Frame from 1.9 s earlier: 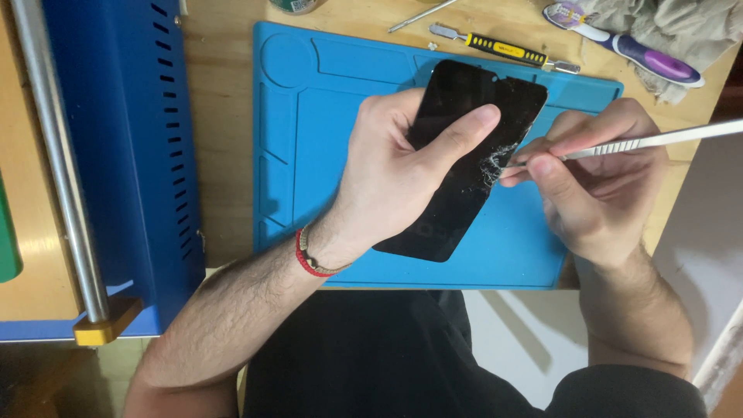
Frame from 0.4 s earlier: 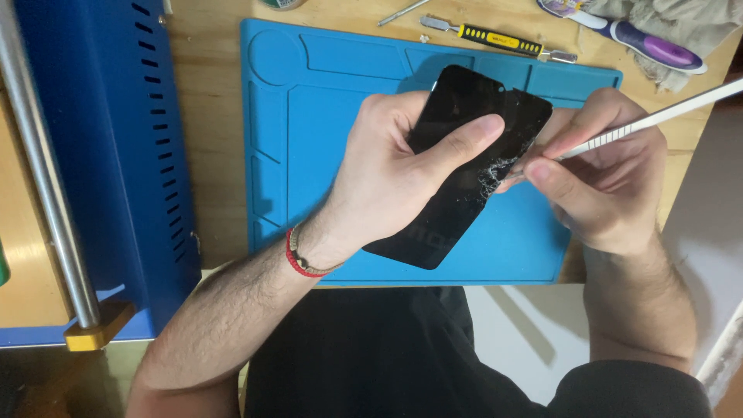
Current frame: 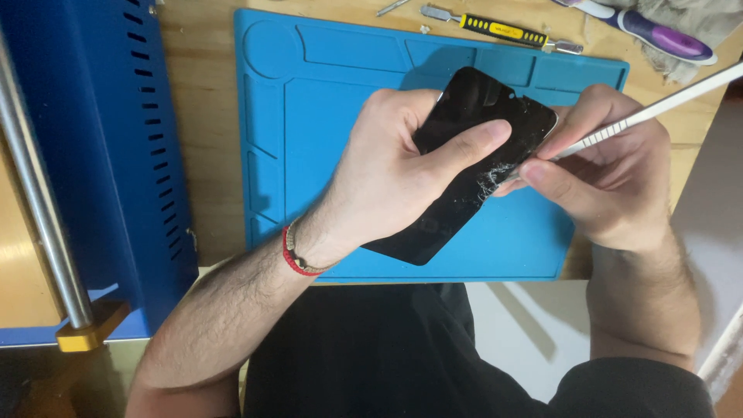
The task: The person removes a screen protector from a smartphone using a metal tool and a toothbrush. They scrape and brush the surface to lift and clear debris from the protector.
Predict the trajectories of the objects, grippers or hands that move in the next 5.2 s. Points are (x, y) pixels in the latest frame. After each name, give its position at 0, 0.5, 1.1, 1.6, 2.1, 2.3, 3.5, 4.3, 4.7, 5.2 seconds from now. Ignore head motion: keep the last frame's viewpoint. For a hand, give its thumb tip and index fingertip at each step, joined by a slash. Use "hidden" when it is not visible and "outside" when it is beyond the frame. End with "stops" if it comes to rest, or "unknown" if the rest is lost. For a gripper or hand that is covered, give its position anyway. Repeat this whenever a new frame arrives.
black smartphone with cracked screen: (455, 166) (459, 156) (452, 146) (452, 145) (452, 146) (453, 146) (456, 150) (456, 154) stops
silver metal scalpel: (630, 120) (635, 116) (656, 114) (654, 103) (649, 106) (647, 107) (642, 124) (639, 115) (638, 117) (628, 115)
left hand: (513, 125)/(488, 179) (496, 114)/(429, 154) (483, 93)/(401, 138) (485, 94)/(403, 140) (486, 94)/(406, 140) (487, 97)/(412, 142) (484, 99)/(419, 147) (489, 102)/(411, 147) (490, 104)/(421, 151) (495, 110)/(435, 157)
right hand: (524, 167)/(549, 157) (544, 153)/(554, 141) (577, 150)/(587, 137) (573, 149)/(591, 135) (557, 149)/(581, 137) (555, 148)/(572, 138) (542, 140)/(567, 127) (542, 140)/(567, 131) (540, 149)/(561, 139) (528, 154)/(552, 142)

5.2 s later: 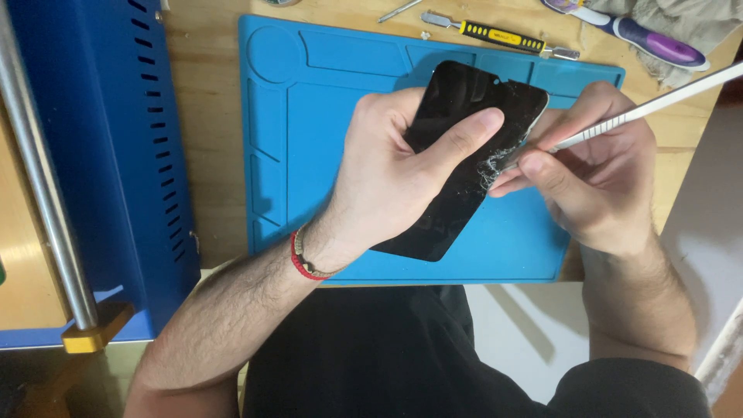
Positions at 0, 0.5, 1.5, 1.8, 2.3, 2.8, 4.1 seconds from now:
black smartphone with cracked screen: (457, 161) (460, 165) (456, 166) (453, 173) (452, 177) (451, 159) (474, 117)
silver metal scalpel: (623, 118) (622, 112) (620, 119) (615, 121) (604, 119) (627, 114) (618, 143)
left hand: (494, 114)/(436, 160) (496, 116)/(425, 156) (497, 120)/(442, 163) (505, 133)/(445, 169) (503, 138)/(464, 174) (487, 108)/(420, 151) (494, 96)/(479, 136)
right hand: (527, 157)/(550, 145) (533, 163)/(550, 148) (525, 163)/(544, 153) (522, 173)/(543, 162) (527, 176)/(546, 162) (536, 149)/(552, 136) (547, 152)/(555, 159)

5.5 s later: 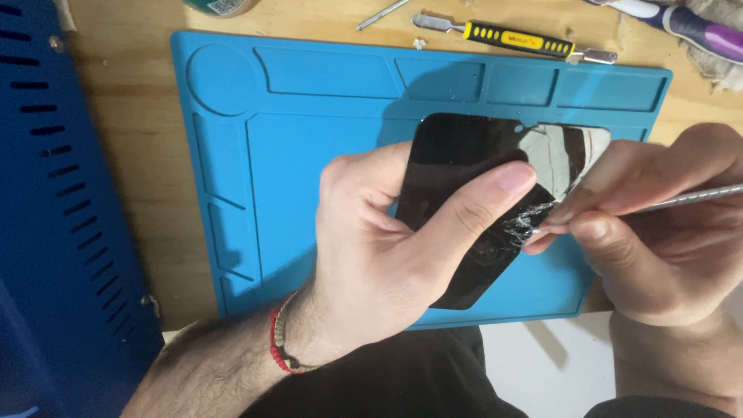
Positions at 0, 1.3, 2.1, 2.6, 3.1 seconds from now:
black smartphone with cracked screen: (488, 207) (481, 205) (474, 216) (467, 214) (466, 216)
silver metal scalpel: (685, 199) (679, 184) (676, 177) (671, 166) (689, 161)
left hand: (520, 174)/(506, 215) (511, 167)/(472, 222) (515, 170)/(459, 225) (510, 164)/(448, 225) (510, 162)/(432, 229)
right hand: (582, 221)/(623, 199) (568, 219)/(605, 197) (550, 214)/(582, 203) (538, 215)/(572, 198) (558, 195)/(586, 186)

